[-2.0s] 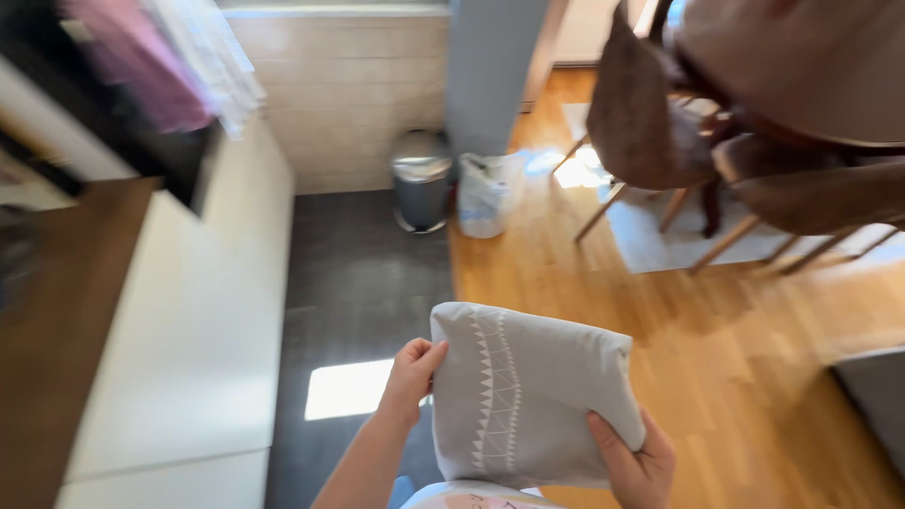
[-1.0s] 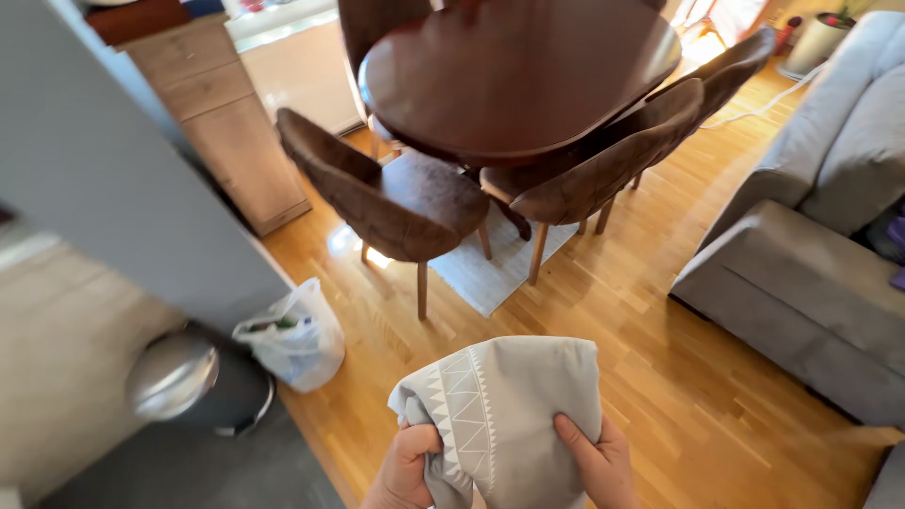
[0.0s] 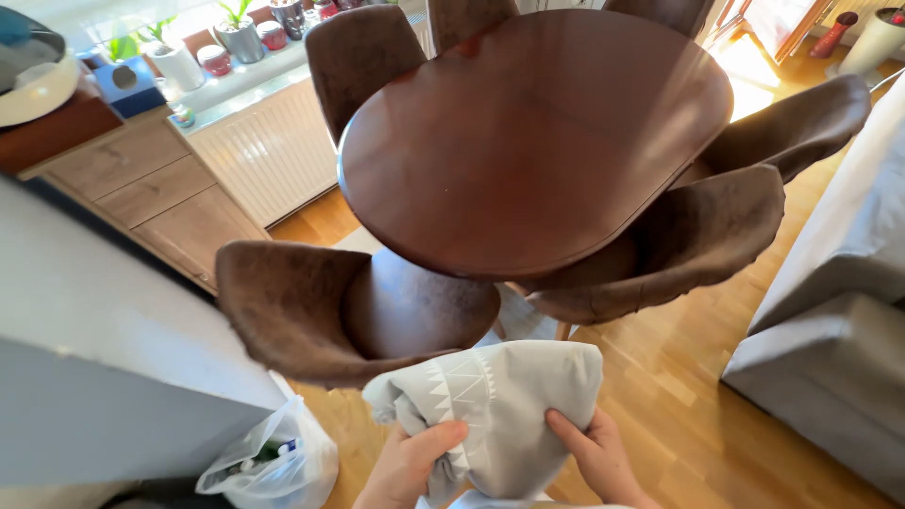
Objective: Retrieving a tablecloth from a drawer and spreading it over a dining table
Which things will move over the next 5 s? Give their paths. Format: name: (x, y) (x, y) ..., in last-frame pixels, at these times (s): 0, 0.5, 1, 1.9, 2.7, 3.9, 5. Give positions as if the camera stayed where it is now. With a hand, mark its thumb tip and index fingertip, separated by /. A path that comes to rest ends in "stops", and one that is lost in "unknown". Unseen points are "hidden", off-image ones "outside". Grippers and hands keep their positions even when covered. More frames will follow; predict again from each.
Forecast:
grey patterned tablecloth: (488, 413) (458, 231) (410, 108) (493, 168) (491, 147) (485, 154) (487, 160)
left hand: (462, 428)/(469, 394) (435, 228)/(411, 220) (494, 145)/(491, 149) (475, 181)/(473, 175) (404, 190)/(394, 196) (513, 142)/(501, 150) (508, 173)/(509, 176)
right hand: (553, 419)/(551, 415) (530, 295)/(525, 286) (523, 222)/(520, 224) (521, 192)/(538, 208) (551, 148)/(568, 148) (526, 197)/(544, 188) (524, 189)/(541, 184)

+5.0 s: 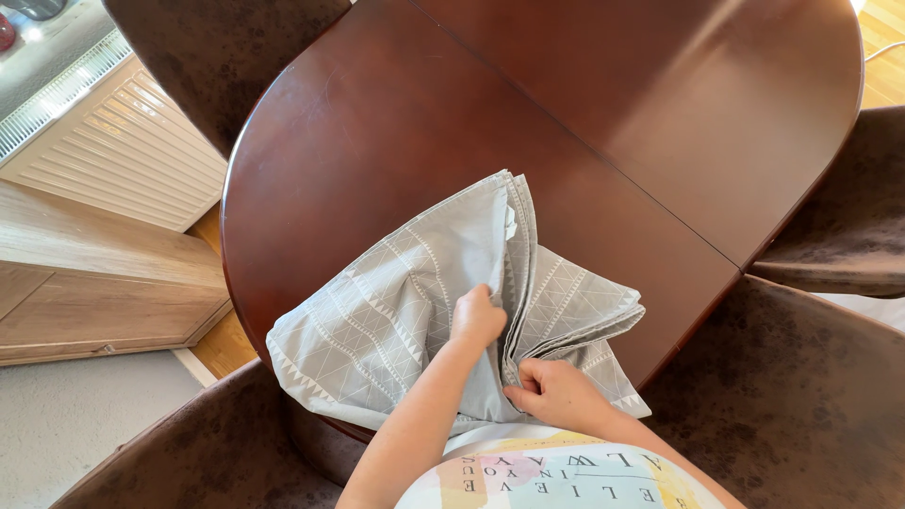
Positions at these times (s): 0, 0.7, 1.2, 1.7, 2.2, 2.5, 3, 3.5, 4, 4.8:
grey patterned tablecloth: (452, 300) (448, 316) (446, 332) (489, 261) (496, 251) (526, 262) (541, 253) (553, 281) (486, 270) (478, 217)
left hand: (487, 315)/(489, 310) (413, 357)/(414, 340) (220, 391)/(221, 365) (218, 396)/(212, 392) (395, 280)/(369, 265) (490, 400)/(489, 398) (482, 317)/(459, 321) (376, 287)/(377, 281) (324, 329)/(301, 310) (435, 237)/(405, 203)
right hand: (511, 388)/(541, 392) (527, 334)/(542, 339) (653, 184)/(666, 183) (689, 222)/(721, 227) (580, 226)/(596, 244) (470, 232)/(500, 235) (478, 238)/(488, 244) (811, 341)/(810, 335) (740, 299)/(777, 314) (622, 228)/(638, 240)

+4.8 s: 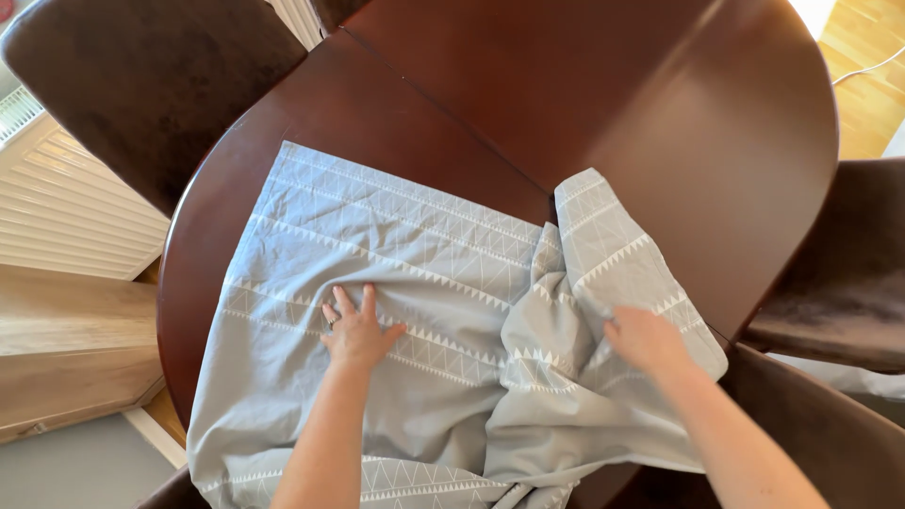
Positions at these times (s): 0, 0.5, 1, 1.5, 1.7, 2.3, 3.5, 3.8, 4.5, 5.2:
grey patterned tablecloth: (445, 339) (437, 234) (457, 237) (444, 239) (446, 246) (424, 242) stops
left hand: (402, 327)/(368, 287) (351, 207)/(303, 190) (405, 325)/(369, 301) (413, 319)/(387, 306) (387, 357)/(357, 338) outside outside outside outside unknown
right hand: (607, 319)/(625, 328) (684, 95)/(688, 104) (584, 275)/(619, 242) (590, 237)/(617, 215) (571, 277)/(593, 251) outside outside outside outside unknown

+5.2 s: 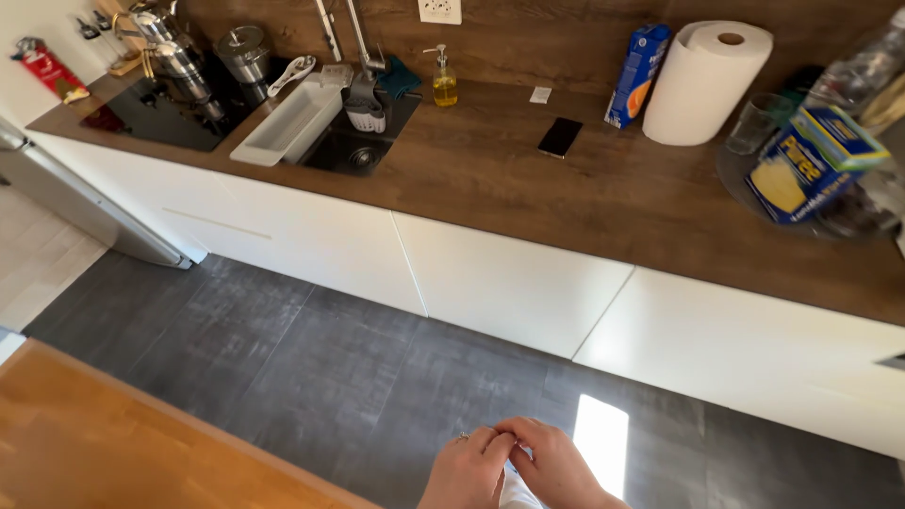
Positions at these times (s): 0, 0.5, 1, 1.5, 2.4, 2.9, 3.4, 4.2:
black smartphone: (559, 137) (559, 137) (559, 137) (562, 134) (671, 239) (681, 251) (727, 477) outside
left hand: (491, 457)/(507, 442) (497, 295)/(510, 285) (557, 182)/(541, 156) (567, 158)/(544, 129) (654, 268)/(656, 228) (671, 267)/(662, 239) (688, 456)/(733, 445) outside
right hand: (514, 445)/(495, 439) (516, 285)/(505, 280) (564, 243)/(564, 241) (582, 274)/(582, 274) (622, 334)/(624, 332) (637, 401)/(645, 393) outside outside

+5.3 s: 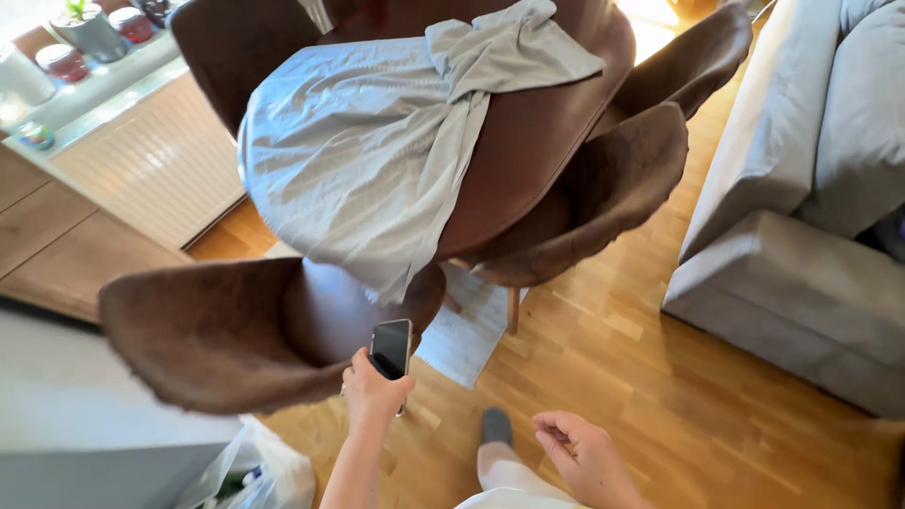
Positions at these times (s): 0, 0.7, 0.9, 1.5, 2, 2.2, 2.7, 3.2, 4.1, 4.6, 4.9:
grey patterned tablecloth: (389, 134) (389, 134) (389, 134) (389, 134) (429, 123) (427, 124) (452, 114) (463, 114) (462, 110) (473, 111) (491, 96)
black smartphone: (389, 362) (393, 212) (403, 201) stops
left hand: (405, 383)/(366, 352) (401, 230)/(381, 212) (410, 220)/(388, 199) (390, 140)/(390, 132) (443, 81)/(438, 68) (452, 78)/(442, 64) (427, 50)/(406, 37) (426, 53)/(420, 47) (460, 22)/(442, 15) (472, 33)/(455, 25) (463, 10)/(440, 3)
right hand: (543, 435)/(535, 425) (510, 247)/(505, 245) (493, 208)/(490, 209) (502, 132)/(498, 137) (494, 91)/(494, 91) (494, 79)/(496, 82) (572, 84)/(582, 89) (577, 88)/(586, 92) (602, 110)/(604, 113) (566, 67)/(576, 58) (595, 76)/(613, 66)

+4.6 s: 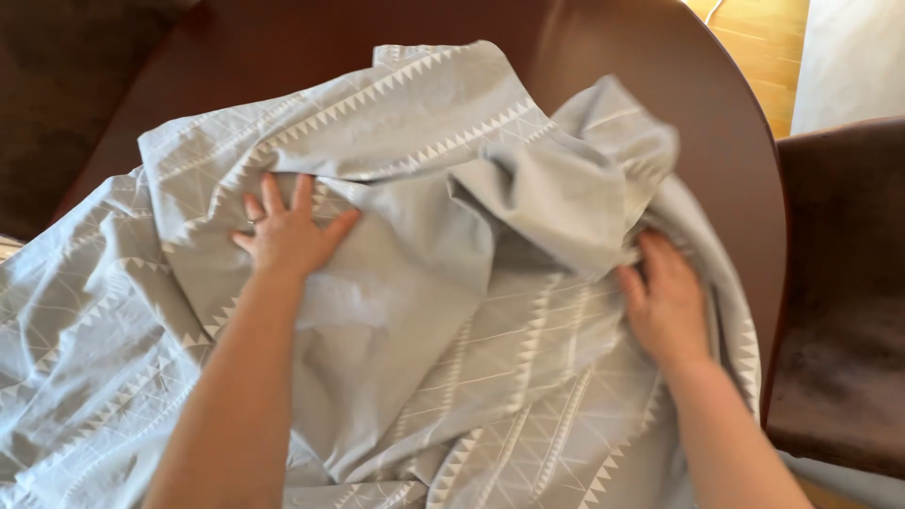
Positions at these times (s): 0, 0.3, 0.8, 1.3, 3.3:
grey patterned tablecloth: (410, 290) (437, 242) (441, 287) (413, 295) (406, 417)
left hand: (356, 210)/(304, 176) (309, 143)/(239, 123) (398, 402)/(360, 352) (390, 460)/(311, 423) outside
right hand: (622, 267)/(641, 234) (688, 256)/(739, 239) (658, 275)/(695, 247) (616, 330)/(668, 288) outside

